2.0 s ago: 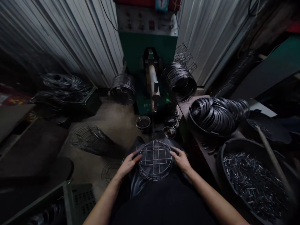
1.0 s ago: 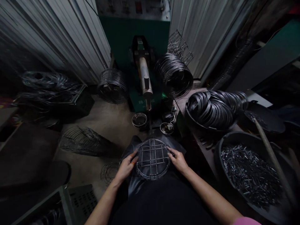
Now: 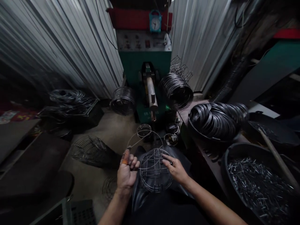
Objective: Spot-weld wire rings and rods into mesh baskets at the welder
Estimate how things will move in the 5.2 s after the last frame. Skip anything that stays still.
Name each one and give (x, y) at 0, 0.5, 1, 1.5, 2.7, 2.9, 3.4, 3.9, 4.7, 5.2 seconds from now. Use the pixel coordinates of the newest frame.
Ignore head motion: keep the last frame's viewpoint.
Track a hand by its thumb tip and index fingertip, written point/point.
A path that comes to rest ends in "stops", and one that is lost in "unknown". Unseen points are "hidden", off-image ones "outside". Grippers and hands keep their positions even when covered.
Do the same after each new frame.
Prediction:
round wire mesh basket: (156, 170) (156, 170) (157, 170) (156, 170) (155, 171) (155, 171) (154, 142) (158, 138) (157, 137) (155, 133)
thin wire ring: (145, 149) (156, 166) hidden hidden hidden hidden hidden hidden hidden hidden
left hand: (129, 150)/(129, 155) (143, 157)/(141, 151) (145, 164)/(144, 157) (145, 166)/(144, 157) unknown
right hand: (163, 160)/(159, 155) (169, 154)/(166, 149) (169, 158)/(166, 152) (169, 161)/(167, 154) (184, 148)/(185, 147) (184, 148)/(184, 147) (179, 153)/(177, 152) (164, 139)/(163, 138) (158, 141)/(155, 140) (156, 135)/(153, 134)

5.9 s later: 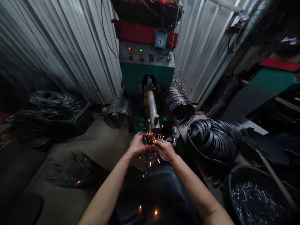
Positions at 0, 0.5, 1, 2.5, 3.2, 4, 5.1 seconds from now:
round wire mesh basket: (151, 148) (149, 142) (148, 143) (154, 156) (152, 151) (151, 144) (150, 146)
left hand: (151, 147)/(148, 136) (149, 141)/(147, 131) (144, 149)/(137, 132) (151, 163)/(149, 148) (148, 154)/(146, 141) (147, 145)/(144, 134) unknown
right hand: (155, 147)/(153, 144) (159, 140)/(158, 140) (178, 153)/(178, 153) (159, 163)/(153, 160) (155, 153)/(151, 152) (162, 178)/(164, 175) (163, 215)/(160, 213)

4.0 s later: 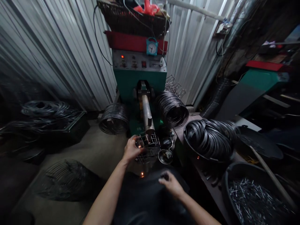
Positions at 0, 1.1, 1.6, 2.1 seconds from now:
right hand: (159, 180)/(161, 177) (162, 219)/(159, 217) (167, 213)/(164, 209) (176, 214)/(171, 209)

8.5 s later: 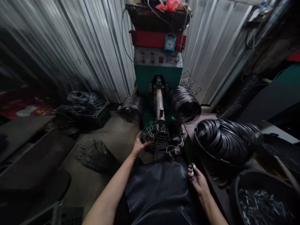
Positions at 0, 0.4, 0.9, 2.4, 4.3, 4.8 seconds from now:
round wire mesh basket: (155, 136) (154, 137) (156, 165) (160, 148) hidden (159, 148)
handful of short metal rods: (193, 169) (191, 167) (192, 174) hidden (178, 161) hidden
left hand: (150, 142)/(142, 132) (150, 142)/(141, 133) (143, 165)/(140, 149) (155, 155)/(156, 143) unknown
right hand: (192, 166)/(193, 165) (192, 163)/(192, 162) (193, 168)/(192, 166) (162, 155)/(158, 153) (177, 157)/(177, 157) (168, 160)/(165, 153)

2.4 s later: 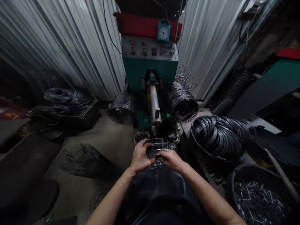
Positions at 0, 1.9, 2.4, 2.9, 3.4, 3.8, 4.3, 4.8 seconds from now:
round wire mesh basket: (158, 153) hidden (156, 152) (160, 154) (159, 153) (156, 148) (155, 146) (155, 145)
right hand: (159, 159)/(155, 157) (175, 158)/(175, 158) (167, 163)/(163, 156) (162, 159)/(160, 157) (160, 162)/(156, 158) (157, 153)/(153, 152) (157, 147)/(153, 147) (158, 147)/(154, 145)

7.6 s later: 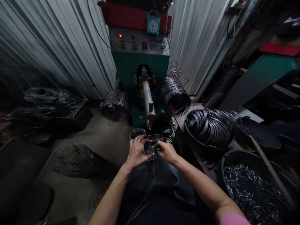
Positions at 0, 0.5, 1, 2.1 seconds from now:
round wire mesh basket: (153, 147) (152, 147) (150, 144) (149, 133)
left hand: (150, 154)/(150, 142) (149, 153)/(149, 141) (147, 149)/(147, 138) (146, 134)/(144, 125)
right hand: (159, 149)/(155, 147) (156, 152)/(152, 149) (155, 149)/(150, 147) (165, 146)/(164, 146)

